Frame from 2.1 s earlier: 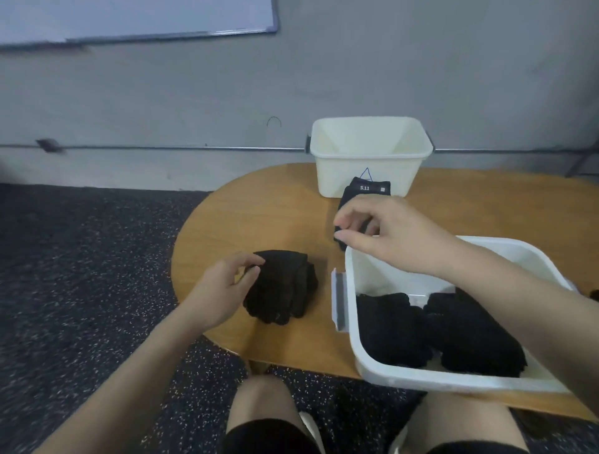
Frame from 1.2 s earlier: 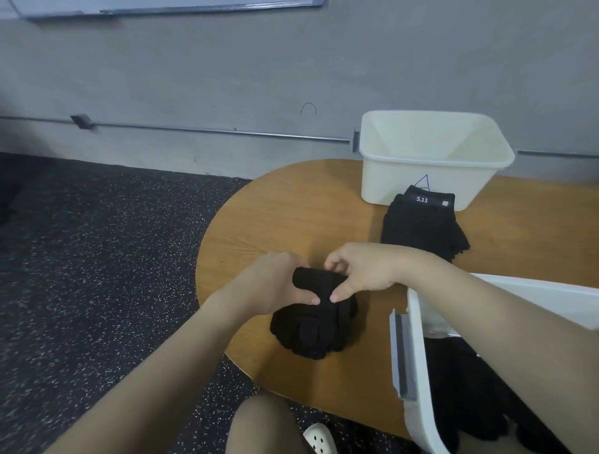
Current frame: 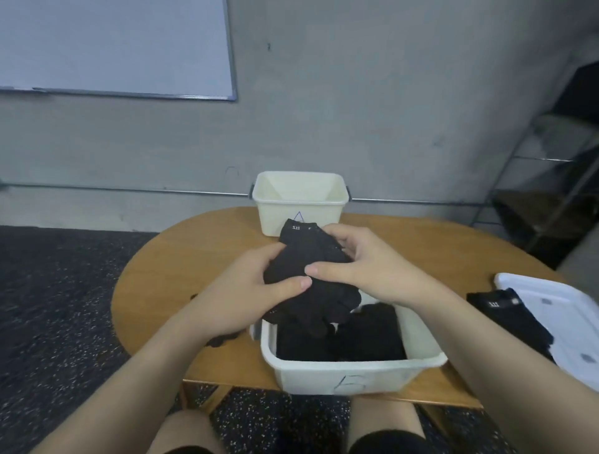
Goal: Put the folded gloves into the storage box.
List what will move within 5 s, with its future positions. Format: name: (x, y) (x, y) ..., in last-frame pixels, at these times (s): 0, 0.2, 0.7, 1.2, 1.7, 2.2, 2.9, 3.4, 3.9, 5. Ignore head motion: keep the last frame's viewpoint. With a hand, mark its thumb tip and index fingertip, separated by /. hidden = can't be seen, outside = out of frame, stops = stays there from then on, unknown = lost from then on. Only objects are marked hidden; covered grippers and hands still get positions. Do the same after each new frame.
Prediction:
stack of black knit gloves: (314, 286) (324, 284) (309, 305) (307, 331) (305, 338) stops
stack of black knit gloves: (217, 328) (217, 328) (217, 328) (217, 328) (217, 328) (217, 328) (217, 328) (215, 312) (207, 308) (312, 255)
left hand: (306, 277)/(314, 262) (321, 282)/(324, 271) (296, 304)/(295, 288) (293, 320)/(283, 271) (288, 316)/(280, 272) (286, 317)/(280, 272) (214, 295)/(216, 278) (215, 317)/(213, 295) (208, 316)/(204, 302) (306, 284)/(308, 252)
right hand: (311, 268)/(306, 251) (331, 290)/(322, 264) (320, 298)/(307, 280) (308, 316)/(298, 304) (298, 319)/(288, 305) (291, 346)/(278, 311) (231, 261)/(228, 252) (222, 269)/(222, 255) (210, 286)/(218, 252) (325, 274)/(337, 267)

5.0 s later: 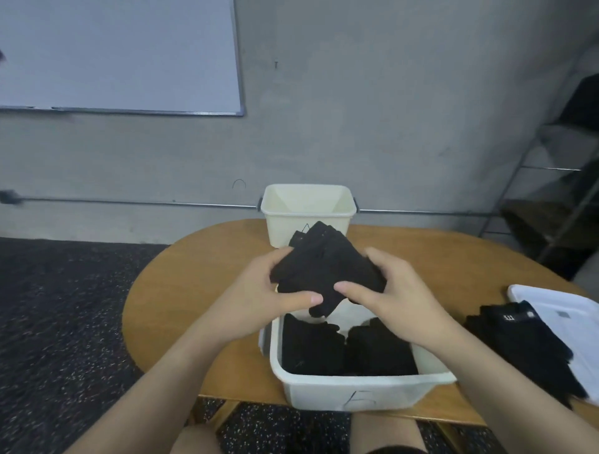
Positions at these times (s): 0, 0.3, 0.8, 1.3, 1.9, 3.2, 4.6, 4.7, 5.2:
stack of black knit gloves: (324, 268) (359, 280) (388, 313) (396, 337) (394, 344) (216, 298) stops
white storage box marked B: (356, 356) (356, 356) (356, 356) (356, 356) (356, 356) (289, 332) (163, 304) stops
left hand: (317, 297)/(319, 265) (348, 295)/(351, 271) (369, 304)/(381, 289) (385, 325)/(392, 309) (389, 330)/(396, 301) (221, 307)/(221, 276) (231, 222)/(236, 204) (256, 219)/(261, 199) (267, 216)/(272, 220)
right hand: (336, 287)/(347, 280) (368, 298)/(367, 282) (409, 320)/(418, 298) (419, 334)/(423, 296) (423, 331)/(424, 294) (351, 312)/(364, 290) (316, 216)/(312, 206) (323, 216)/(320, 203) (336, 217)/(341, 219)

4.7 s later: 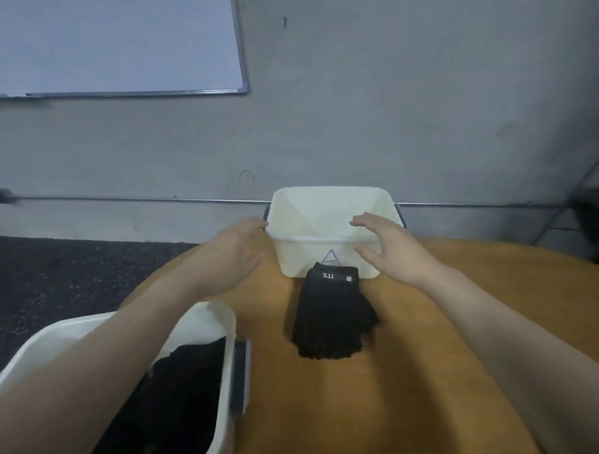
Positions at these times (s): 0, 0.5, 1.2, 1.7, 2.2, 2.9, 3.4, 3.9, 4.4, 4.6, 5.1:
white storage box marked A: (332, 229) (338, 223) (413, 297) outside (414, 434) (403, 437) stops
left hand: (258, 254)/(265, 221) (276, 237)/(283, 243) (295, 349)/(283, 379) outside outside (317, 287)/(318, 258) (324, 282)/(321, 272) (325, 297)/(317, 280) (340, 289)/(334, 282) (341, 288)/(338, 281) (341, 286)/(341, 272)
right hand: (358, 246)/(352, 224) (375, 240)/(382, 243) (549, 389)/(579, 392) outside outside (373, 299)/(375, 275) (338, 292)/(345, 266) (337, 304)/(342, 280) (341, 307)/(348, 278) stops

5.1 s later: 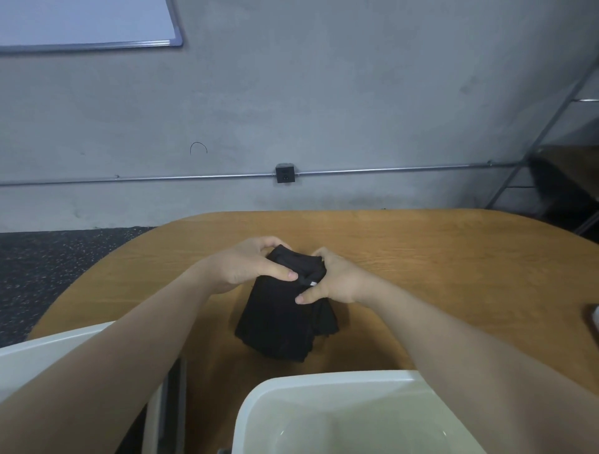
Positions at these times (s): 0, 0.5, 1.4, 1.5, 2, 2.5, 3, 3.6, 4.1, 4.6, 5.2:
stack of black 5.11 fingerless gloves: (285, 303) (287, 295) (358, 453) outside outside outside (320, 451) outside stops
left hand: (295, 278)/(297, 261) (293, 268)/(301, 246) outside/(368, 392) outside outside outside/(321, 434) outside/(312, 434) outside/(307, 443) outside outside outside
right hand: (298, 301)/(307, 265) (296, 297)/(305, 252) outside/(391, 364) outside/(393, 435) outside outside/(343, 448) outside outside/(402, 426) outside outside outside

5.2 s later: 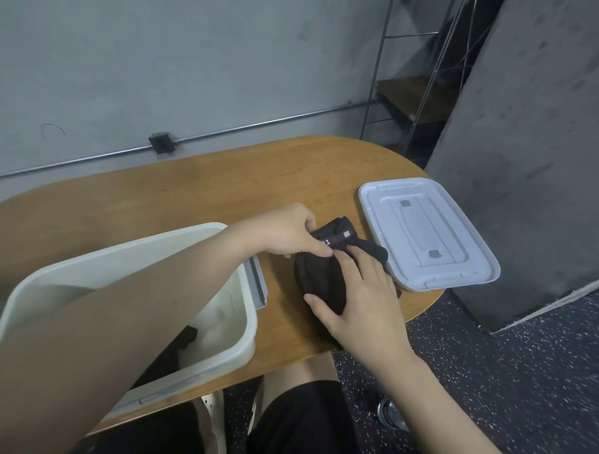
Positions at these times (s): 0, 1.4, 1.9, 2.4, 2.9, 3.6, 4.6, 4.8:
stack of black 5.11 fingerless gloves: (339, 271) (353, 257) (403, 215) (178, 274) (121, 304) (177, 306) (209, 308) (206, 312)
left hand: (334, 251)/(314, 246) (351, 227)/(339, 232) (366, 227)/(376, 145) (135, 214)/(162, 155) (92, 267)/(88, 234) (170, 282)/(169, 261) (202, 280)/(204, 272) (204, 285)/(208, 271)
right hand: (310, 293)/(337, 252) (346, 284)/(349, 251) (418, 215)/(397, 196) (191, 231)/(167, 202) (146, 272)/(129, 264) (193, 304)/(195, 260) (202, 316)/(205, 284) (206, 315)/(212, 280)

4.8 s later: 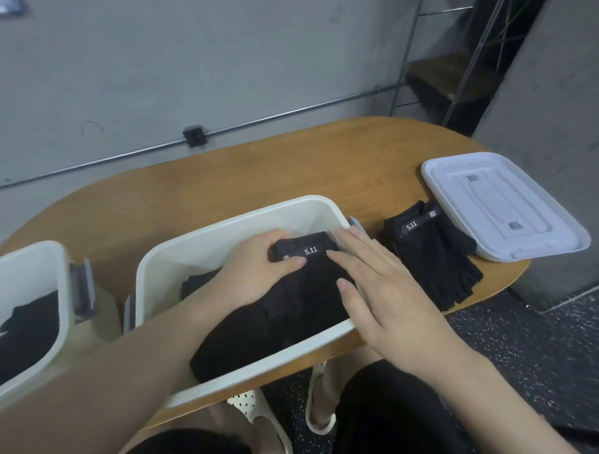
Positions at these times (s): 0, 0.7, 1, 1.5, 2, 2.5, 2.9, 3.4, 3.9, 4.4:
stack of black 5.11 fingerless gloves: (431, 254) (431, 254) (431, 254) (428, 253) (426, 249) (425, 250) (428, 245) (429, 244) (452, 233) (523, 193)
left hand: (305, 259)/(304, 246) (312, 273)/(322, 240) (312, 274)/(324, 242) (380, 180)/(379, 175) (420, 223)/(396, 221) (424, 228)/(406, 215) (443, 218)/(414, 215) (433, 223)/(420, 215) (436, 228)/(452, 204) (526, 195)/(563, 101)
right hand: (341, 280)/(328, 251) (346, 277)/(334, 238) (343, 276)/(340, 228) (442, 247)/(450, 216) (409, 261)/(431, 225) (409, 264)/(433, 232) (402, 254)/(440, 219) (404, 255)/(437, 223) (464, 248)/(473, 206) (545, 202)/(545, 169)

